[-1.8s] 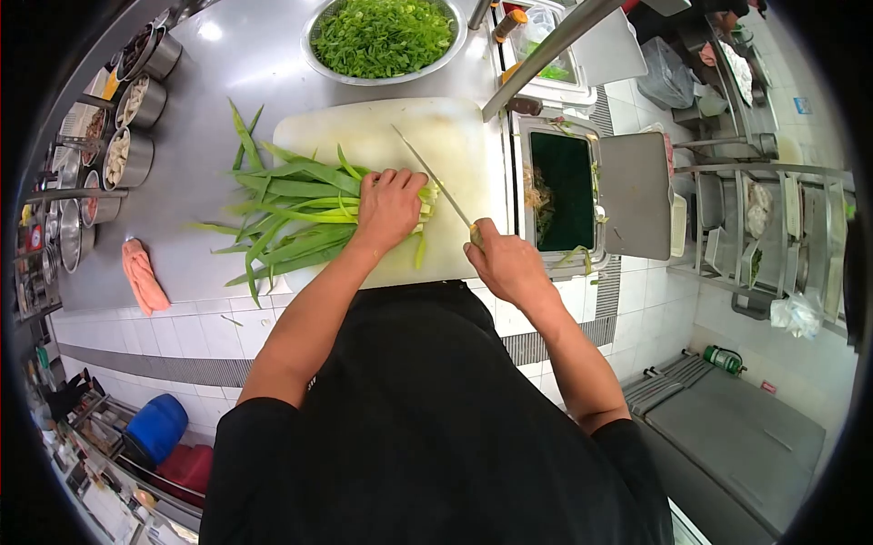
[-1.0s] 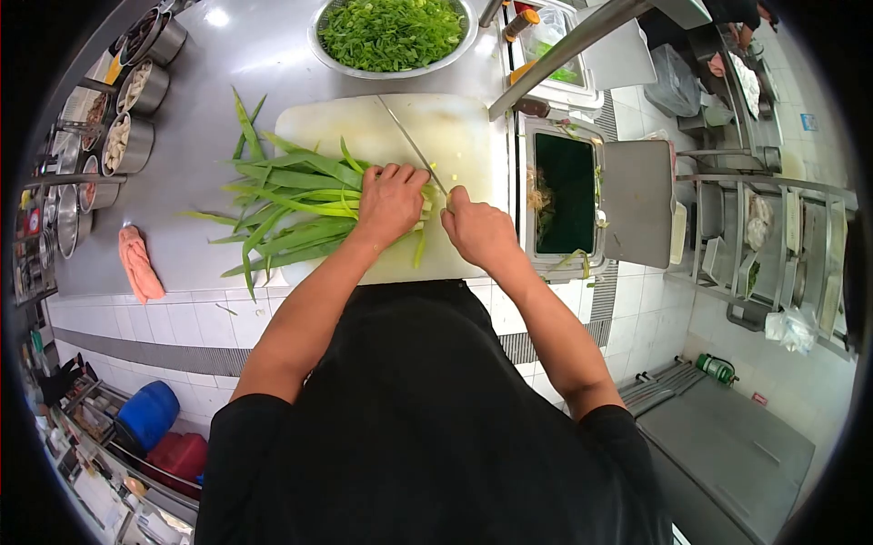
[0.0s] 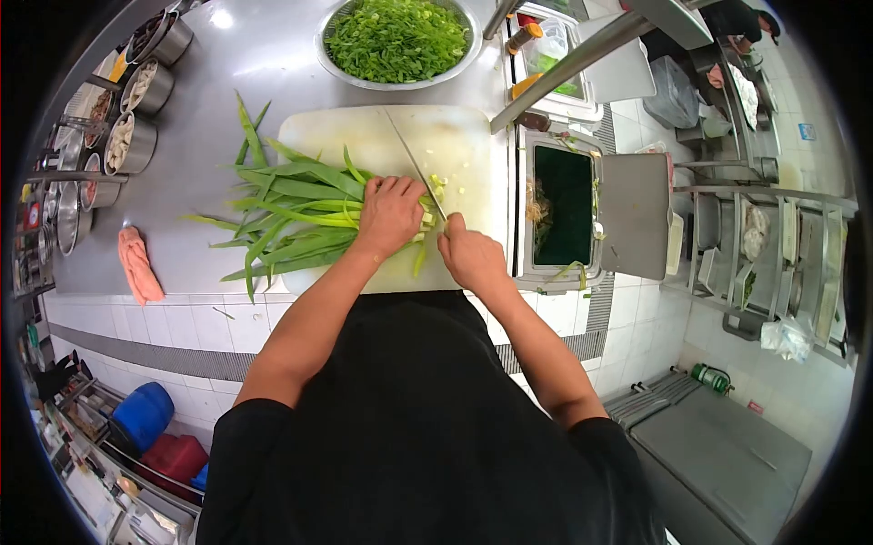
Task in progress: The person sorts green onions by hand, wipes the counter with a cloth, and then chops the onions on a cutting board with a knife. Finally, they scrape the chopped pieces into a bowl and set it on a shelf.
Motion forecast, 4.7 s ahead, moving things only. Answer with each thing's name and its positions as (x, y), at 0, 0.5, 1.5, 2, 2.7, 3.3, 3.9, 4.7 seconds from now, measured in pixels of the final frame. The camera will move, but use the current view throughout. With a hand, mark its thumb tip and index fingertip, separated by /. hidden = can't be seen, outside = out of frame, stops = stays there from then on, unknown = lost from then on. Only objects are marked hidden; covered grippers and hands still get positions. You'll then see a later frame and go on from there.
kitchen knife with yellow handle: (428, 189) (440, 213) (434, 204) (444, 225) (438, 219) (422, 198) (428, 218) (420, 199)
right hand: (445, 235)/(459, 231) (452, 255)/(469, 249) (446, 246)/(464, 244) (460, 267)/(477, 266) (452, 262)/(470, 259) (437, 244)/(453, 241) (437, 263)/(451, 260) (426, 252)/(442, 248)

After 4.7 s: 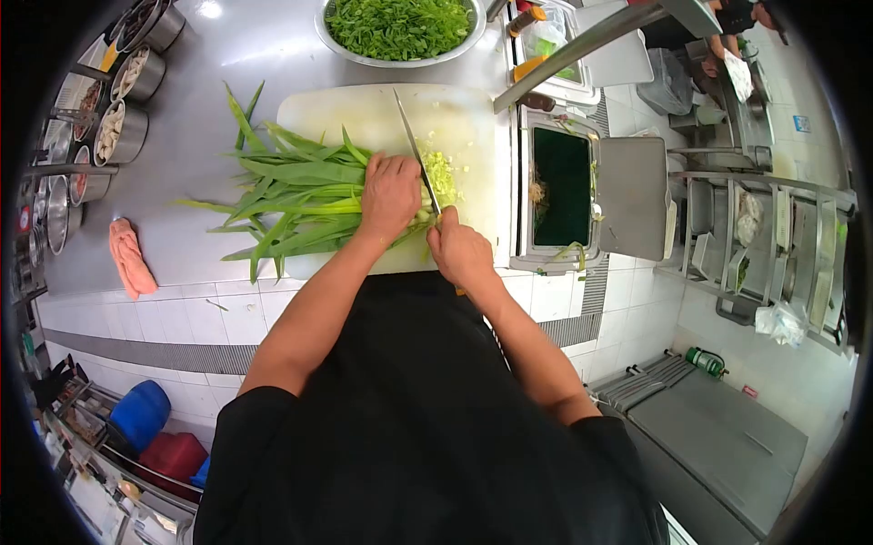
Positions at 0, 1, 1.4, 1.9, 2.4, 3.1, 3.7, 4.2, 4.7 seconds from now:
kitchen knife with yellow handle: (426, 177) (432, 179) (434, 182) (434, 182) (444, 199) (430, 183) (433, 200) (430, 182) (434, 184)
bunch of green onions: (322, 193) (325, 201) (325, 200) (326, 201) (325, 200) (325, 200) (326, 201) (334, 201) (325, 218)
left hand: (414, 178)/(414, 172) (417, 186)/(417, 178) (419, 186)/(419, 177) (417, 185)/(417, 176) (416, 185)/(416, 176) (413, 183)/(414, 175) (415, 183)/(413, 176) (404, 182)/(401, 146) (402, 238)/(410, 188)
right hand: (432, 231)/(448, 227) (450, 227)/(465, 224) (450, 231)/(466, 227) (451, 224)/(466, 223) (457, 239)/(476, 236) (445, 224)/(462, 221) (442, 247)/(458, 246) (443, 240)/(457, 224) (444, 237)/(450, 216)

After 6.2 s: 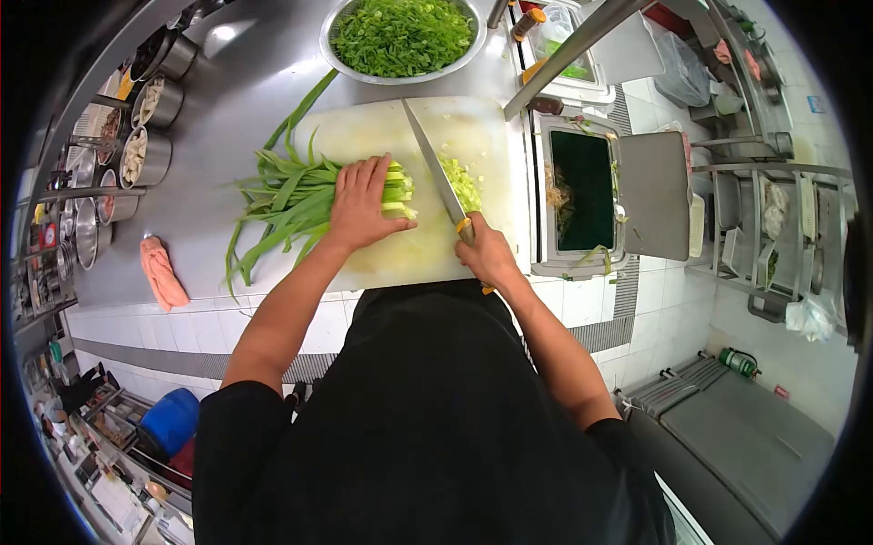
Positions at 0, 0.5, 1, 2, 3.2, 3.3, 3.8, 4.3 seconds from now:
kitchen knife with yellow handle: (447, 192) (447, 194) (449, 195) (452, 221) (442, 203) (448, 221) (429, 194) (431, 197)
bunch of green onions: (319, 195) (316, 196) (339, 224) stops
left hand: (407, 215)/(386, 154) (388, 172)/(388, 163) (416, 201)/(415, 189) stops
right hand: (461, 246)/(466, 225) (456, 242)/(467, 222) (463, 238)/(477, 222) (470, 265)/(485, 257) (460, 244)/(477, 240) (470, 261)/(489, 256) (448, 234)/(463, 232) (451, 232)/(466, 227)

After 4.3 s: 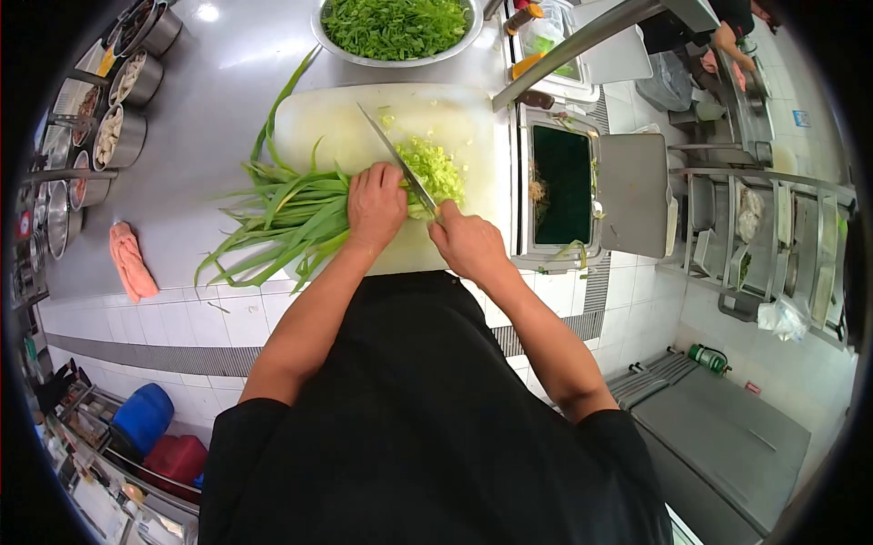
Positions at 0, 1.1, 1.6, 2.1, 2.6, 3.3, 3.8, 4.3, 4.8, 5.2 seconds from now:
kitchen knife with yellow handle: (416, 184) (427, 215) (415, 202) (402, 185) (397, 177) (406, 175) (420, 193) (413, 186) (411, 183) (415, 188)
right hand: (435, 220)/(450, 216) (446, 262)/(461, 255) (435, 251)/(450, 247) (419, 230)/(434, 227) (416, 220)/(432, 216) (422, 220)/(437, 215) (436, 226)/(451, 219) (432, 227)/(446, 221) (430, 225)/(446, 219) (436, 234)/(451, 230)

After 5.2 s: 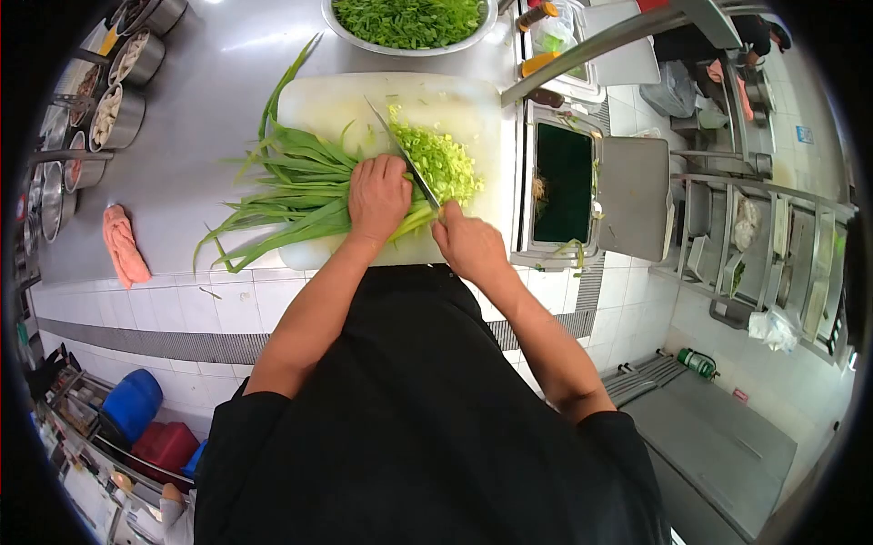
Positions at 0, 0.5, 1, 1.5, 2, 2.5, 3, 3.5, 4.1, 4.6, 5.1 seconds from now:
kitchen knife with yellow handle: (420, 180) (424, 189) (414, 178) (416, 182) (419, 179) (416, 177) (416, 176) (411, 196) (417, 185) (414, 193) (404, 177)
bunch of green onions: (319, 189) (319, 190) (317, 194) (314, 206) (266, 169) (285, 187) (290, 189) (290, 188) (313, 202) stops
left hand: (402, 179)/(400, 171) (401, 178)/(398, 169) (389, 169)/(385, 152) (400, 236)/(396, 180) (311, 169)/(318, 149) (357, 196)/(351, 154) (359, 173)/(353, 156) (354, 171)/(354, 160) (387, 190)/(387, 179) stops
right hand: (439, 227)/(454, 224) (439, 228)/(457, 224) (428, 224)/(444, 218) (429, 223)/(444, 217) (432, 224)/(444, 218) (431, 224)/(444, 218) (431, 223)/(445, 217) (424, 244)/(436, 237) (434, 229)/(448, 222) (434, 243)/(449, 240) (420, 217)/(435, 213)

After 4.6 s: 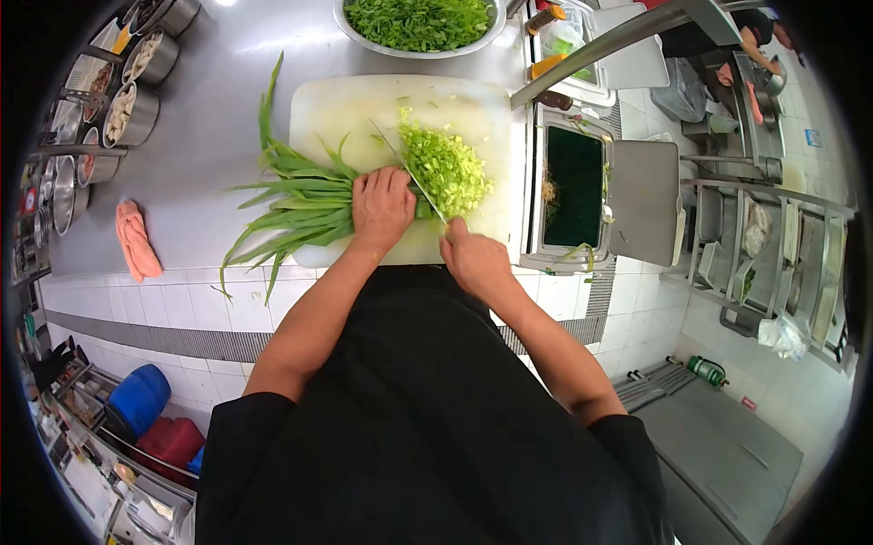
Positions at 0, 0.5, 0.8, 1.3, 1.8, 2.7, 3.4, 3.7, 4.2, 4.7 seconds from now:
kitchen knife with yellow handle: (424, 193) (414, 177) (419, 189) (409, 175) (425, 202) (413, 185) (406, 186) (411, 197) (402, 182) (406, 177)
left hand: (402, 191)/(404, 180) (404, 189)/(403, 180) (404, 191)/(403, 180) (402, 192)/(401, 180) (399, 189)/(399, 180) (398, 189)/(398, 181) (396, 186)/(396, 180) (394, 186)/(393, 181) (392, 186)/(391, 183) (375, 183)/(375, 176)
right hand: (443, 243)/(458, 240) (429, 217)/(445, 213) (437, 236)/(452, 233) (426, 222)/(442, 216) (439, 242)/(456, 237) (429, 225)/(448, 221) (420, 229)/(434, 225) (424, 248)/(442, 242) (411, 229)/(429, 225) (420, 220)/(437, 215)

